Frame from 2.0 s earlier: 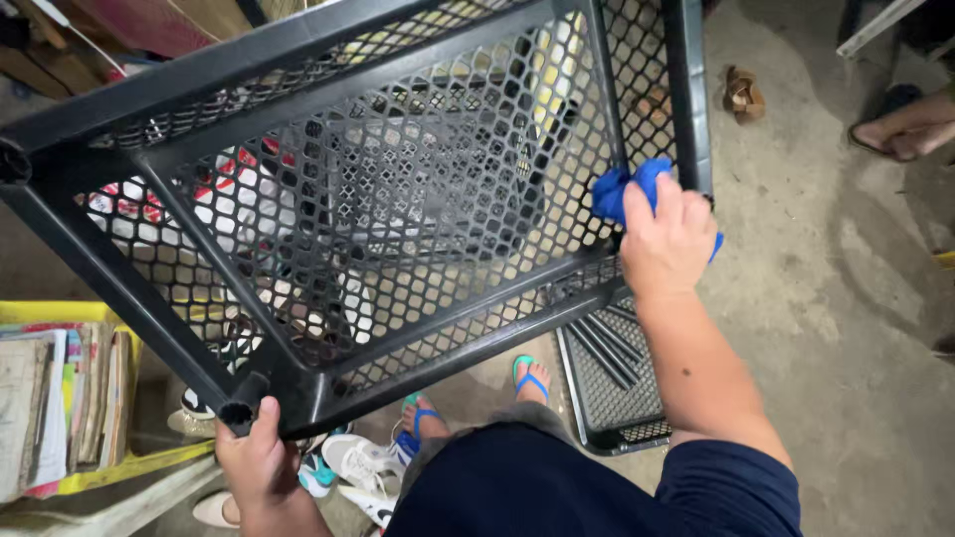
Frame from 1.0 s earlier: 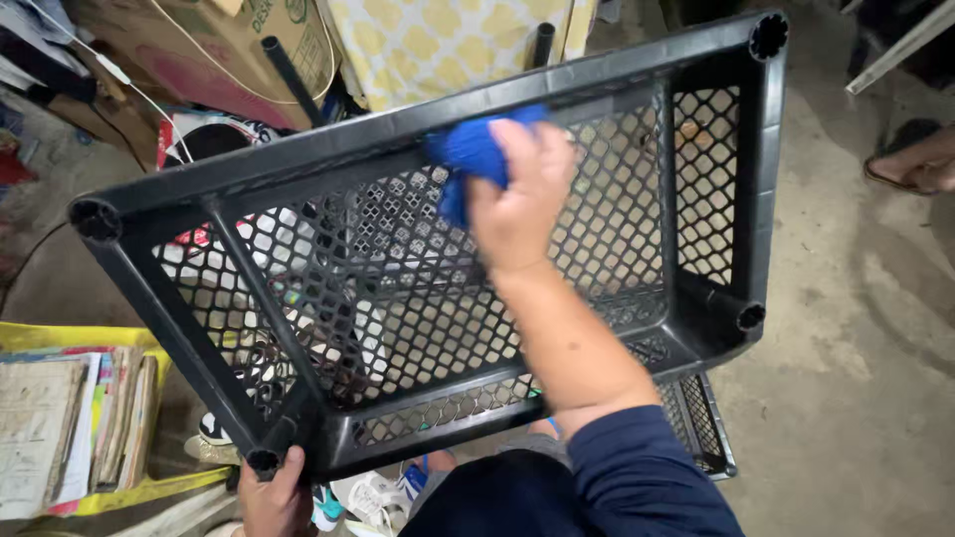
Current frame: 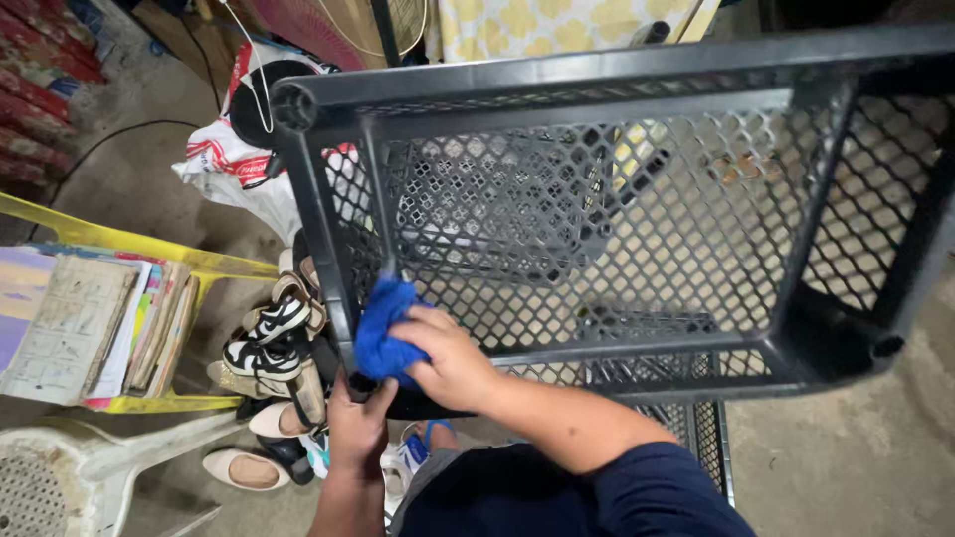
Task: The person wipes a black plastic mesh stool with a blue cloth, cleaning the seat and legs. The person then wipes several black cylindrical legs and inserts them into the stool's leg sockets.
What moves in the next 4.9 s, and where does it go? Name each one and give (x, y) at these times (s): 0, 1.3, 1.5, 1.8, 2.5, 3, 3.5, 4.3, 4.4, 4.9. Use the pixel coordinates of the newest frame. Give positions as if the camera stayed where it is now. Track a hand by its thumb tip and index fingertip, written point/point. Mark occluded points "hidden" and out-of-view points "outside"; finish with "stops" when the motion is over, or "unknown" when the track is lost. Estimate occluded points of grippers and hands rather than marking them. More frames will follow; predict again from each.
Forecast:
black plastic mesh basket tray: (597, 231) (504, 215) (495, 196) (520, 172) (608, 224) (606, 225) (585, 226) (483, 239) (486, 235) (467, 242)
blue cloth: (388, 331) (852, 214) (872, 311) (627, 305) (435, 231) (406, 323) (477, 295) (683, 282) (682, 287) (677, 300)
left hand: (394, 378)/(375, 352) (329, 382)/(305, 358) (333, 369)/(316, 348) (366, 352)/(342, 329) (431, 356)/(412, 321) (425, 353)/(409, 322) (406, 362)/(388, 333) (317, 381)/(301, 357) (314, 378)/(299, 355) (292, 368)/(280, 345)
right hand: (410, 357)/(395, 325) (880, 254)/(900, 207) (888, 334)/(926, 319) (622, 337)/(627, 318) (481, 260)/(472, 215) (423, 336)/(419, 313) (489, 332)/(477, 312) (687, 289)/(702, 268) (690, 294)/(708, 271) (687, 301)/(693, 279)

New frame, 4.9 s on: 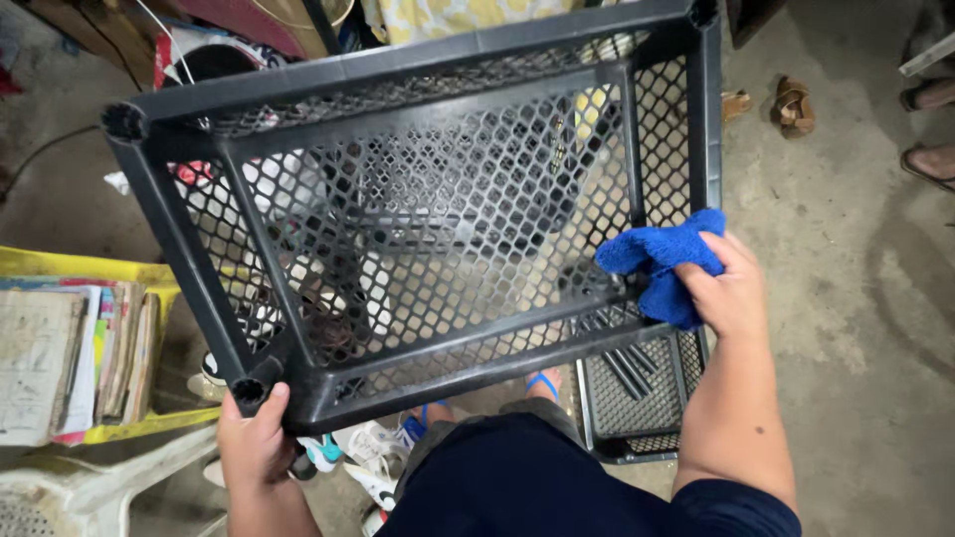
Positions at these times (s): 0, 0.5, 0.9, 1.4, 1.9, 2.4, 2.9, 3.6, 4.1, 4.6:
black plastic mesh basket tray: (445, 231) (435, 208) (462, 150) (485, 81) (477, 59) (476, 55) (483, 59) (474, 70) stops
blue cloth: (667, 261) (645, 242) (662, 197) (672, 106) (655, 93) (640, 84) (643, 84) (627, 96) (625, 103) (621, 112)
left hand: (281, 389)/(263, 367) (244, 329)/(230, 313) (256, 245)/(246, 236) (286, 164)/(272, 159) (282, 132)/(270, 129) (280, 111)/(269, 104) (282, 116)/(273, 113) (279, 130)/(269, 127) (278, 127)/(266, 125) (279, 119)/(268, 112)
right hand: (678, 261)/(681, 238) (653, 237)/(668, 216) (674, 193)/(688, 173) (685, 101)/(695, 81) (670, 88)/(683, 66) (656, 81)/(666, 60) (658, 84)/(670, 58) (636, 97)/(647, 74) (634, 104)/(646, 82) (632, 108)/(647, 86)

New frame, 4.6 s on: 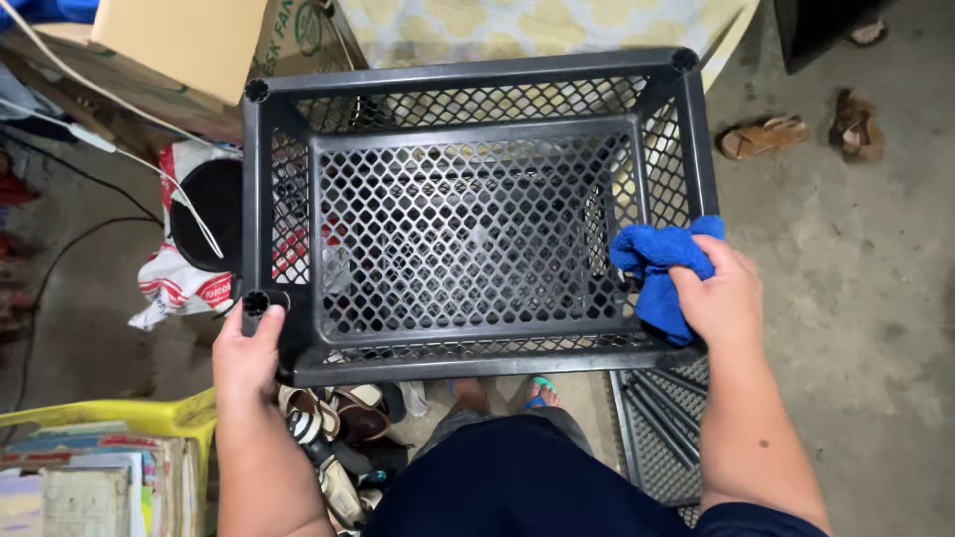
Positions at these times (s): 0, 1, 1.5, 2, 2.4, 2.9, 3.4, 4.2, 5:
black plastic mesh basket tray: (477, 234) (469, 236) (473, 241) (475, 238) (486, 244) (479, 248) (490, 251) (475, 244) (449, 254)
blue cloth: (664, 268) (657, 273) (662, 276) (660, 272) (716, 250) (747, 324) (728, 332) (677, 299) (333, 183)
left hand: (275, 309)/(262, 294) (254, 313)/(253, 300) (254, 316)/(255, 302) (252, 310)/(256, 297) (255, 309)/(261, 298) (264, 318)/(269, 303) (264, 318)/(271, 309) (267, 312)/(264, 299) (281, 348)/(277, 314)
right hand: (677, 266)/(694, 238) (673, 269)/(688, 243) (676, 274)/(689, 250) (673, 272)/(681, 247) (750, 245)/(746, 228) (759, 313)/(765, 298) (709, 293)/(710, 278) (718, 288)/(724, 261) (315, 153)/(316, 96)

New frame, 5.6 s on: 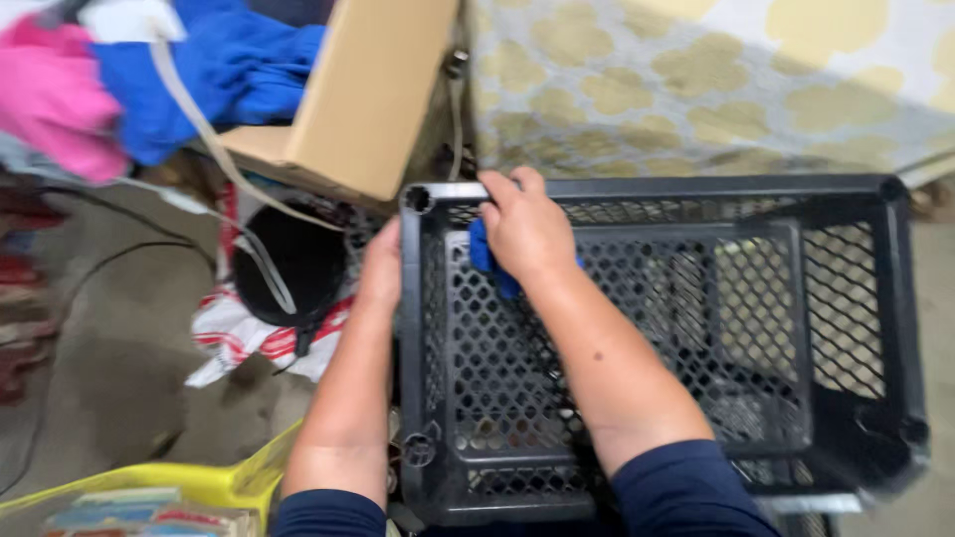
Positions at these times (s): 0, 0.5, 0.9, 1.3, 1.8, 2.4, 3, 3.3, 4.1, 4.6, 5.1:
black plastic mesh basket tray: (627, 340) (628, 330) (625, 332) (622, 335) (616, 333) (616, 342) (607, 340) (617, 336) (643, 328) (636, 330) (678, 351)
blue cloth: (489, 254) (492, 243) (492, 239) (489, 241) (495, 249) (500, 257) (505, 340) (530, 379) (718, 431) (866, 449) (875, 473)
left hand: (413, 226)/(419, 207) (409, 210)/(425, 206) (419, 214)/(427, 216) (409, 212)/(422, 213) (405, 201)/(432, 207) (409, 255)/(429, 245) (423, 409)/(419, 365) (423, 408)/(423, 370) (440, 399)/(424, 362) (463, 389)/(436, 362) (457, 395)/(432, 377)
right hand: (483, 207)/(484, 176) (481, 198)/(480, 166) (482, 198)/(482, 163) (481, 199)/(482, 167) (485, 204)/(486, 175) (490, 210)/(489, 181) (506, 321)/(516, 278) (521, 357)/(533, 313) (744, 392)/(774, 347) (940, 404)/outside (899, 412)/(919, 383)

